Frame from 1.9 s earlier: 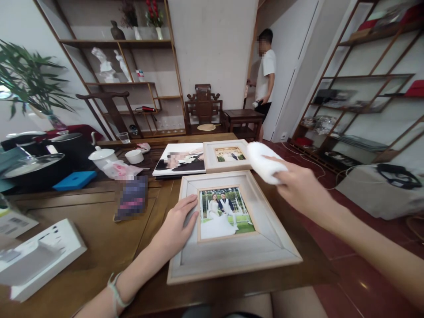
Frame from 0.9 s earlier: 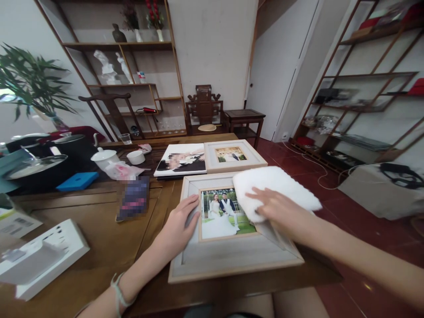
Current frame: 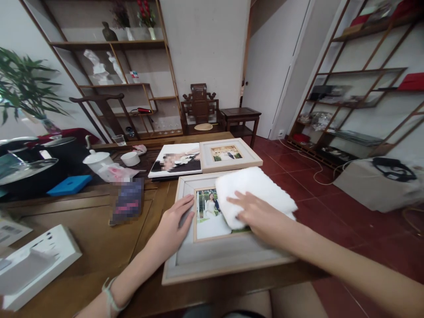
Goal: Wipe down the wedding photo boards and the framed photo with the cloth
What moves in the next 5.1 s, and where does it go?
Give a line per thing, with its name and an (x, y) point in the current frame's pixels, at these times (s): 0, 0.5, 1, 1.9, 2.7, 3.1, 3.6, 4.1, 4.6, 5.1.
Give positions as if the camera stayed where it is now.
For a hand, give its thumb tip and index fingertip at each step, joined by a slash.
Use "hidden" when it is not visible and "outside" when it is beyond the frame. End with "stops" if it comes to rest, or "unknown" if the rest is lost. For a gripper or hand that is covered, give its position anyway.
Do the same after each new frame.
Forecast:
white folded cloth: (253, 196) (255, 207) (250, 194) (241, 179) (248, 193) (248, 205) (247, 208) (241, 195) (243, 226) (227, 182)
right hand: (252, 219)/(238, 224) (252, 235)/(238, 238) (250, 217)/(233, 219) (239, 196)/(224, 197) (244, 212)/(227, 211) (242, 231)/(229, 231) (241, 234)/(228, 234) (238, 217)/(224, 217) (236, 254)/(223, 257) (227, 200)/(213, 202)

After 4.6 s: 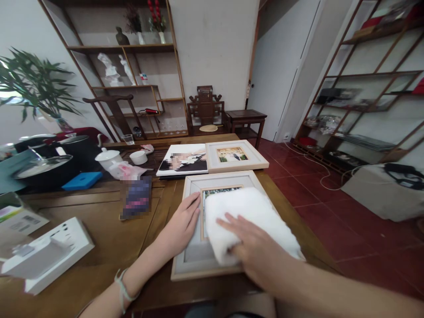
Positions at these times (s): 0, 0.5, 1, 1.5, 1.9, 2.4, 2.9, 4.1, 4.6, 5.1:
white folded cloth: (249, 226) (234, 182) (246, 262) (241, 162) (245, 218) (247, 208) (243, 216) (249, 241) (242, 177) (243, 227)
right hand: (242, 253)/(230, 255) (233, 200)/(219, 202) (258, 265)/(241, 280) (243, 177)/(228, 177) (238, 250)/(228, 248) (245, 234)/(230, 236) (233, 244)/(227, 244) (225, 274)/(231, 278) (237, 196)/(234, 204) (218, 258)/(212, 252)

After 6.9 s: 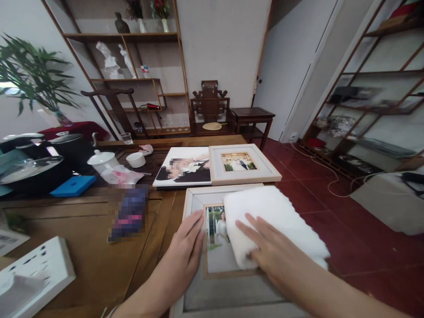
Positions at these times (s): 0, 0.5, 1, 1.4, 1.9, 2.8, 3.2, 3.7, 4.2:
white folded cloth: (272, 226) (263, 232) (260, 250) (266, 276) (241, 224) (235, 263) (287, 275) (213, 198) (278, 199)
large framed wedding photo with green garden background: (235, 237) (236, 238) (236, 239) (235, 239) (238, 241) (237, 246) (238, 242) stops
left hand: (202, 236)/(208, 215) (201, 235)/(209, 215) (202, 235)/(209, 217) (202, 233)/(208, 217) (200, 233)/(208, 216) (192, 235)/(198, 211) (207, 245)/(212, 224) (207, 248)/(213, 233) (209, 248)/(210, 222)
right hand: (254, 256)/(253, 260) (257, 263)/(244, 265) (243, 295)/(241, 291) outside (229, 249)/(216, 246) (201, 311)/(201, 306) (296, 271)/(286, 282) (206, 219)/(202, 220) (280, 217)/(269, 228)

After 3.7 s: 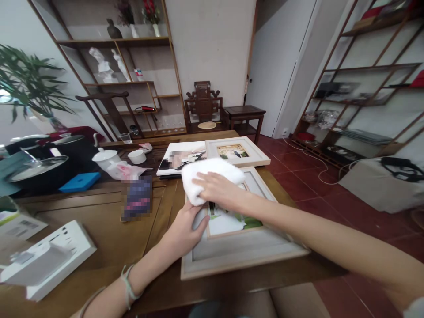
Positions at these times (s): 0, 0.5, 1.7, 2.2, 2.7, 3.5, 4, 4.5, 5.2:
white folded cloth: (211, 178) (266, 174) (275, 215) (262, 187) (275, 216) (250, 177) (266, 236) (248, 176) (251, 203)
left hand: (208, 216)/(213, 206) (210, 216)/(210, 197) stops
right hand: (206, 194)/(203, 197) (267, 188)/(259, 198) (280, 243)/(266, 251) (258, 205)/(242, 203) (271, 247)/(252, 246) (246, 196)/(230, 194) (275, 275)/(248, 272) (245, 195)/(230, 193) (246, 227)/(233, 223)

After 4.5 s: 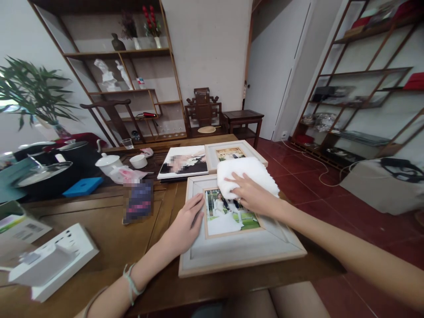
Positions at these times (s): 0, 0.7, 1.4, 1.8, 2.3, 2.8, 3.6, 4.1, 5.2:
white folded cloth: (246, 178) (248, 204) (264, 249) (244, 189) (246, 211) (249, 216) (254, 240) (235, 183) (271, 158)
left hand: (204, 212)/(209, 199) (205, 213)/(209, 200) (205, 212)/(210, 200) (204, 212)/(209, 199) (205, 212)/(208, 199) (204, 212)/(208, 199) (203, 212)/(207, 199) (200, 207)/(205, 195) (210, 218)/(208, 201)
right hand: (243, 197)/(228, 195) (244, 227)/(231, 224) (255, 288)/(246, 288) (243, 209)/(227, 205) (241, 237)/(230, 238) (240, 243)/(226, 241) (251, 283)/(239, 282) (231, 201)/(214, 198) (264, 159)/(268, 147)

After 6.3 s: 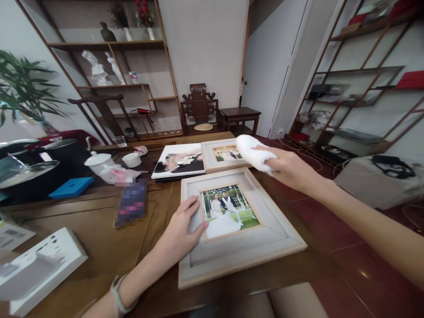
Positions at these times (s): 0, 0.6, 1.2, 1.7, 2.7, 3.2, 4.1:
white folded cloth: (256, 154) (256, 191) (254, 178) (268, 224) (259, 209) (254, 206) (266, 256)
left hand: (206, 221)/(202, 201) (203, 216)/(201, 200) (200, 214)/(203, 200) (200, 213)/(204, 199) stops
right hand: (272, 165)/(259, 170) (255, 212)/(245, 215) (254, 195)/(242, 195) (264, 254)/(249, 256) (250, 238)/(239, 240) (248, 230)/(233, 230) (246, 294)/(245, 298)

